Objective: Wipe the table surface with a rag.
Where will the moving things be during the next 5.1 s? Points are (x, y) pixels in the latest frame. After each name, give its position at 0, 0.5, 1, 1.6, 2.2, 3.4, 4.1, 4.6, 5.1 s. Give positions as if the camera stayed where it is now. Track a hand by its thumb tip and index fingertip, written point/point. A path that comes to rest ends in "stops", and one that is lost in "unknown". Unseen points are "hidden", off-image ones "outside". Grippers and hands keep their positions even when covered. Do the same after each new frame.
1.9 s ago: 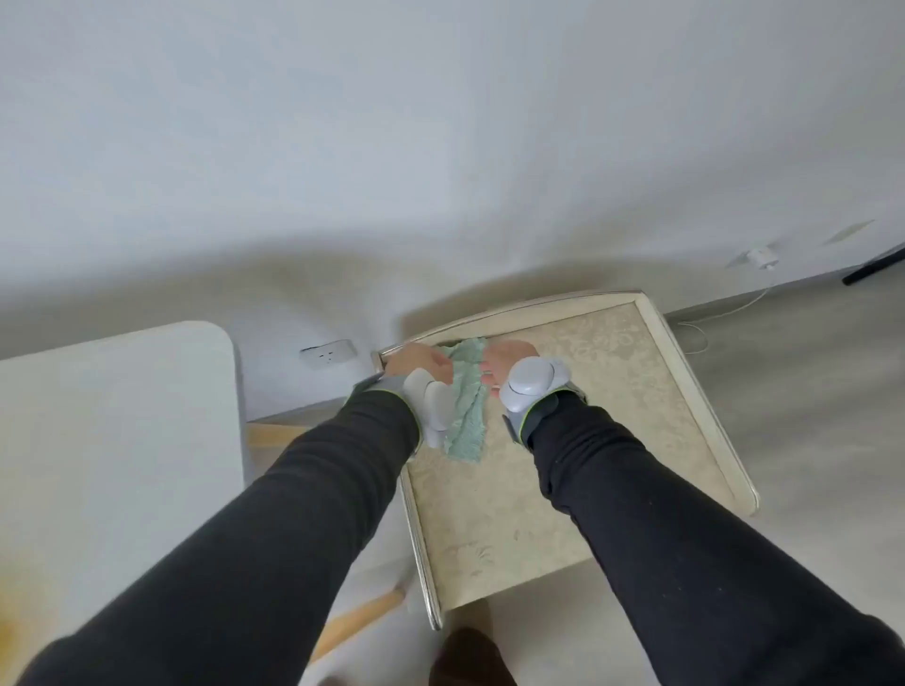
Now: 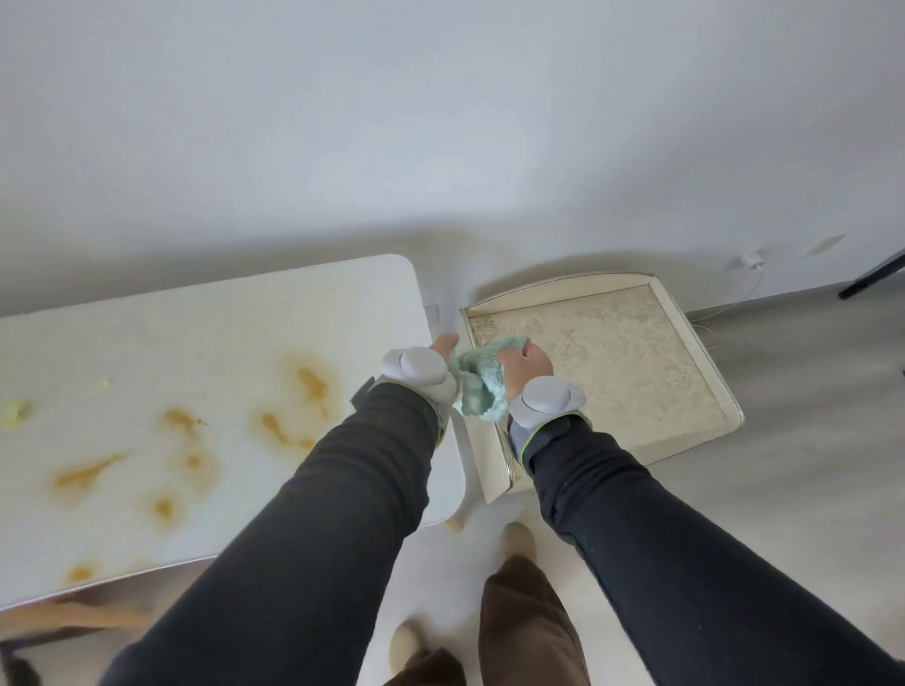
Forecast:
light green rag: (482, 379) (435, 458) (399, 464) (372, 450) (392, 477) (336, 476) (280, 480) (330, 434) (350, 413)
right hand: (503, 356)/(507, 338) (487, 446)/(517, 414) (431, 495)/(439, 440) (451, 431)/(474, 454) (406, 432)/(415, 447) (352, 524)/(333, 464) (311, 514)/(275, 468) (315, 463)/(337, 422) (339, 437)/(354, 406)

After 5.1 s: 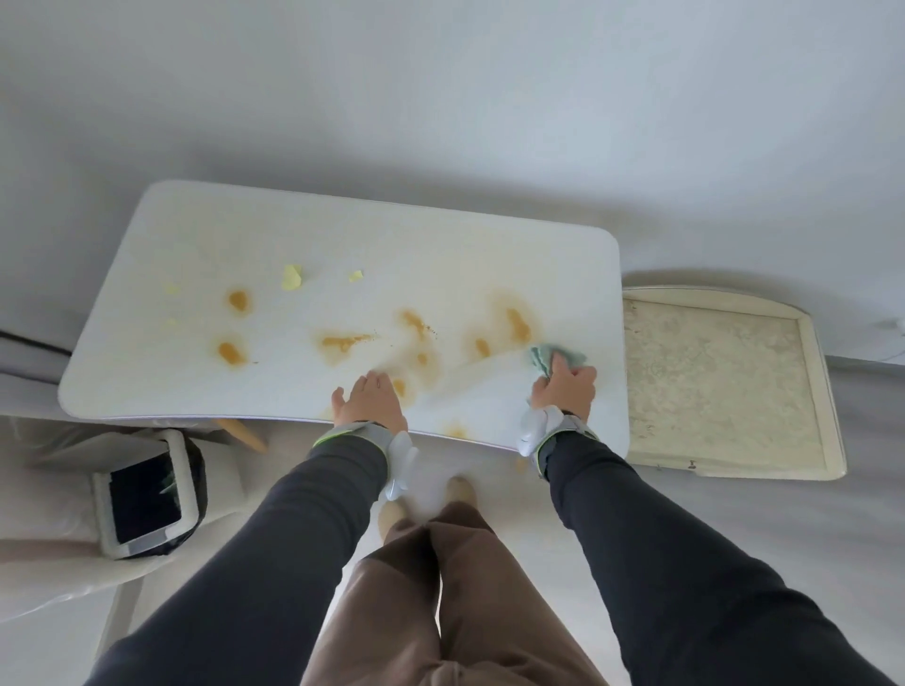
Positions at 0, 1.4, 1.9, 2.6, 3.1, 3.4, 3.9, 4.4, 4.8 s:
light green rag: (556, 362) (477, 359) (463, 330) (523, 293) (459, 341) (487, 308) (459, 344) (367, 394) (505, 415)
left hand: (386, 410)/(378, 369) (404, 402)/(393, 375) (405, 405)/(393, 376) (396, 392)/(383, 363) (396, 397)/(390, 367) (391, 403)/(388, 366) (327, 432)/(312, 384) (301, 460)/(301, 409) (295, 468)/(301, 409)
right hand: (545, 378)/(556, 356) (496, 375)/(467, 357) (479, 352)/(457, 325) (510, 317)/(525, 287) (479, 356)/(451, 338) (486, 332)/(484, 300) (469, 366)/(450, 337) (383, 423)/(360, 388) (498, 445)/(505, 408)

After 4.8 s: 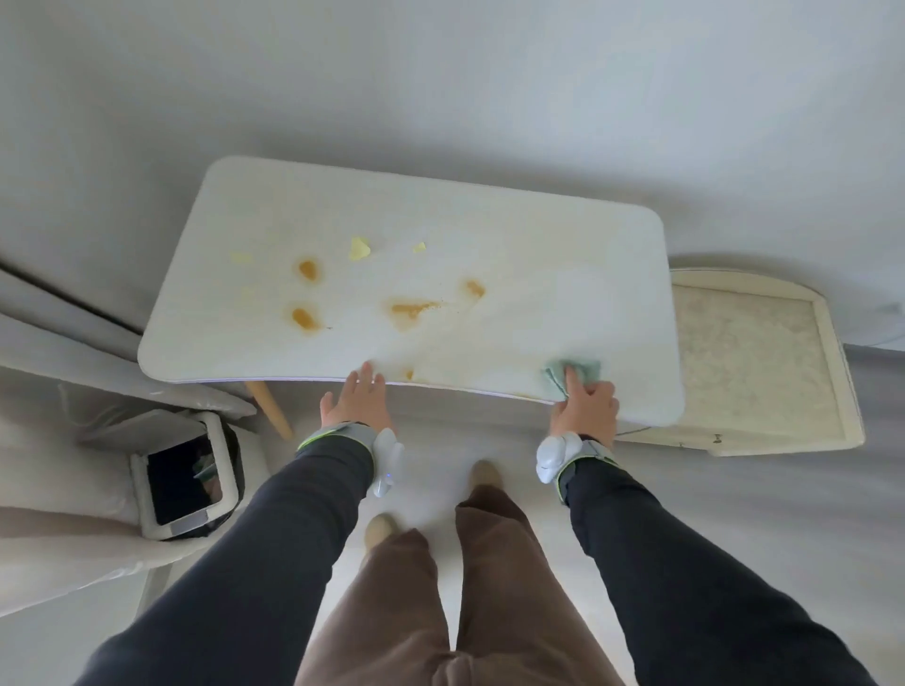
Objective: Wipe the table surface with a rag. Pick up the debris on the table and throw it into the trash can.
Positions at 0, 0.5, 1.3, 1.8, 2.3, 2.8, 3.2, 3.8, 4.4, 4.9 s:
light green rag: (571, 376) (419, 372) (449, 345) (428, 321) (490, 300) (467, 287) (508, 272) (447, 307) (429, 282) (429, 282)
small yellow chip piece: (420, 248) (420, 248) (420, 248) (420, 248) (420, 248) (420, 248) (420, 248) (420, 248) (420, 248) (378, 251)
left hand: (376, 424)/(376, 371) (365, 421)/(379, 376) (286, 405)/(286, 355) (315, 373)/(317, 326) (362, 364)/(357, 321) (366, 348)/(361, 321) (373, 346)/(367, 328) (380, 329)/(373, 328) (341, 280)/(356, 278) (334, 260)/(347, 258)
right hand: (566, 404)/(570, 370) (427, 393)/(420, 368) (447, 367)/(458, 338) (449, 348)/(432, 323) (491, 332)/(490, 297) (478, 313)/(460, 287) (500, 302)/(501, 275) (430, 308)/(452, 303) (417, 243)/(422, 236) (415, 246)/(419, 250)

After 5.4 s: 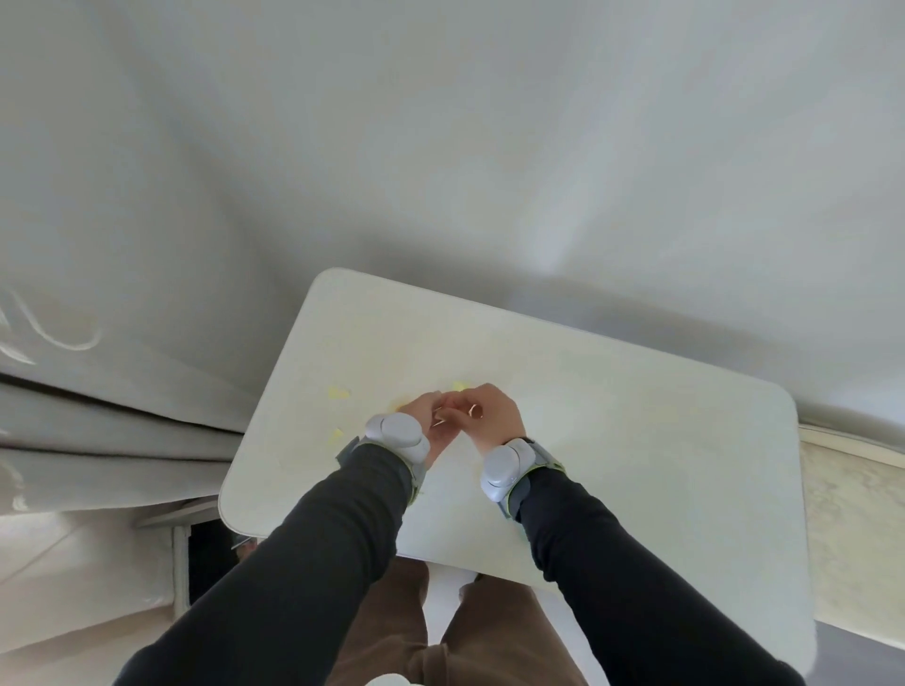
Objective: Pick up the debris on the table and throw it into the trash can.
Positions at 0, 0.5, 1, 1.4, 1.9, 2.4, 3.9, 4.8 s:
large yellow chip: (460, 386) (461, 391) (463, 395) (424, 390) (393, 402) (364, 402) (287, 449) (296, 511)
small yellow chip piece: (438, 420) (416, 415) (393, 410) (375, 406) hidden hidden hidden hidden
thin yellow chip flake: (338, 393) (338, 393) (338, 393) (338, 393) (338, 393) hidden hidden (337, 456)
left hand: (441, 400)/(460, 400) (431, 391)/(437, 384) (387, 394)/(402, 384) (371, 384)/(388, 385) (385, 398)/(392, 392) (362, 394)/(368, 385) (284, 428)/(289, 424) (293, 491)/(298, 486)
right hand: (441, 411)/(441, 412) (431, 390)/(443, 384) (460, 395)/(476, 391) (421, 387)/(430, 388) (393, 376)/(399, 391) (454, 393)/(459, 394) (338, 404)/(346, 400) (344, 448)/(348, 451)

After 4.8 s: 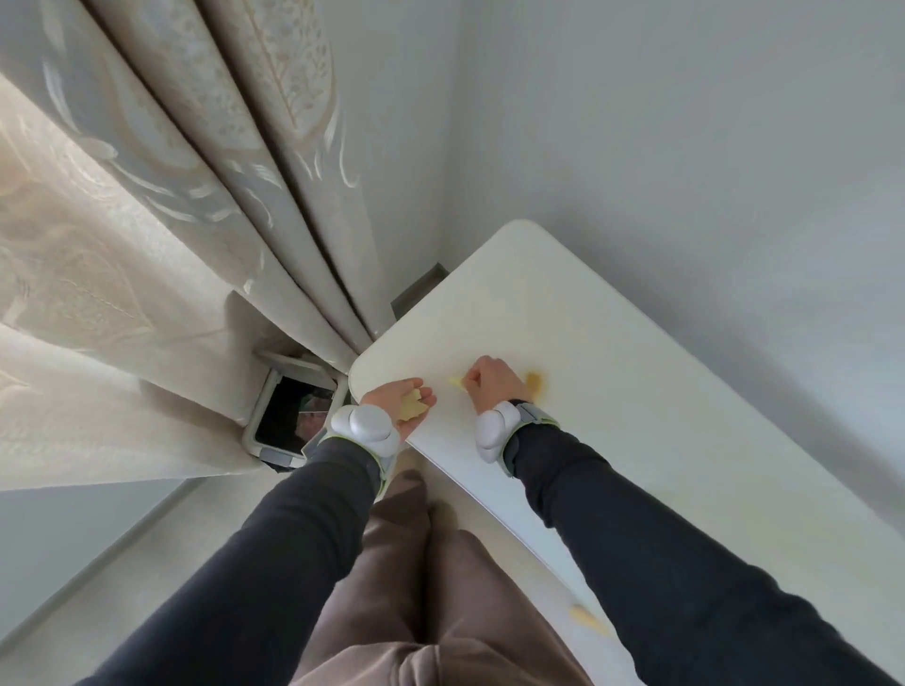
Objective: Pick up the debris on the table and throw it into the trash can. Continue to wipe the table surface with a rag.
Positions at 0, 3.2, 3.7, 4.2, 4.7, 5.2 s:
light green rag: (648, 543) (648, 543) (647, 544) (676, 541) (590, 501) (733, 569)
left hand: (417, 389)/(426, 387) (356, 440)/(369, 400) (567, 502)/(574, 509) (532, 536)/(543, 488) (536, 541)/(547, 486) (530, 532)/(541, 482)
right hand: (467, 378)/(469, 383) (379, 446)/(386, 432) (611, 538)/(592, 508) (704, 612)/(683, 547) (584, 564)/(565, 518) (723, 615)/(769, 577)

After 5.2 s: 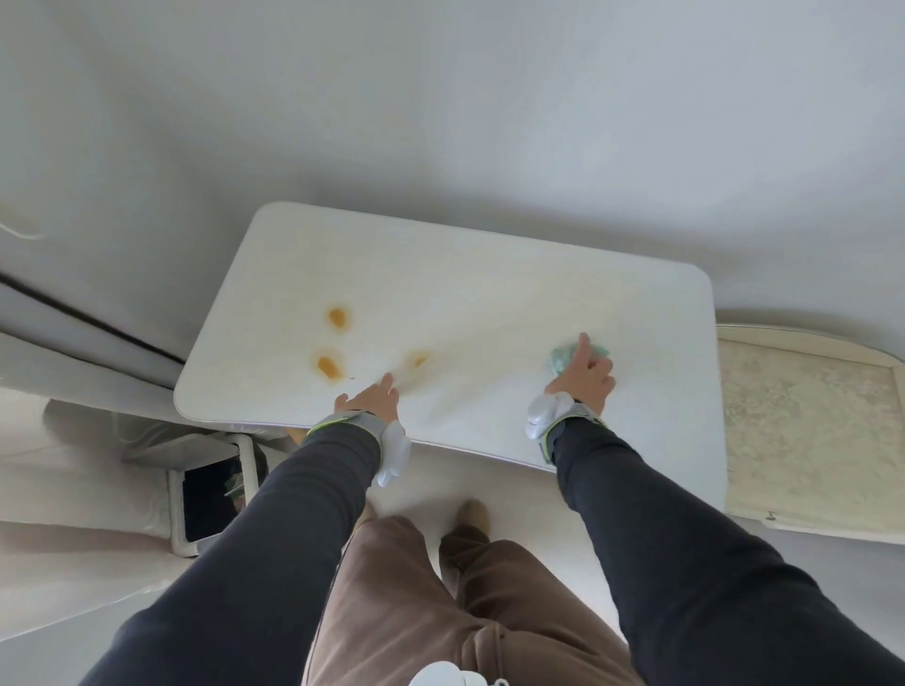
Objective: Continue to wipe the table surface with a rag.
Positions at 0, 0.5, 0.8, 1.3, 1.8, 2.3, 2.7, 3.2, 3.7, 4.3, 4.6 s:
light green rag: (577, 359) (441, 393) (561, 347) (455, 364) (420, 353) (546, 328) (425, 366) (438, 331) (466, 324) (368, 338) (353, 337)
left hand: (393, 426)/(392, 387) (390, 424)/(395, 386) (388, 429)/(395, 387) (392, 433)/(395, 384) (385, 424)/(396, 382) (384, 418)/(395, 385) (389, 425)/(395, 385) (388, 416)/(395, 381) (316, 389)/(327, 359) (268, 372)/(280, 334) (246, 379)/(268, 336)
right hand: (566, 388)/(582, 341) (458, 401)/(431, 385) (554, 366)/(564, 344) (471, 381)/(444, 358) (436, 376)/(416, 345) (544, 353)/(552, 319) (447, 388)/(421, 363) (454, 357)/(437, 325) (474, 353)/(485, 319) (403, 366)/(388, 342) (377, 374)/(383, 334)

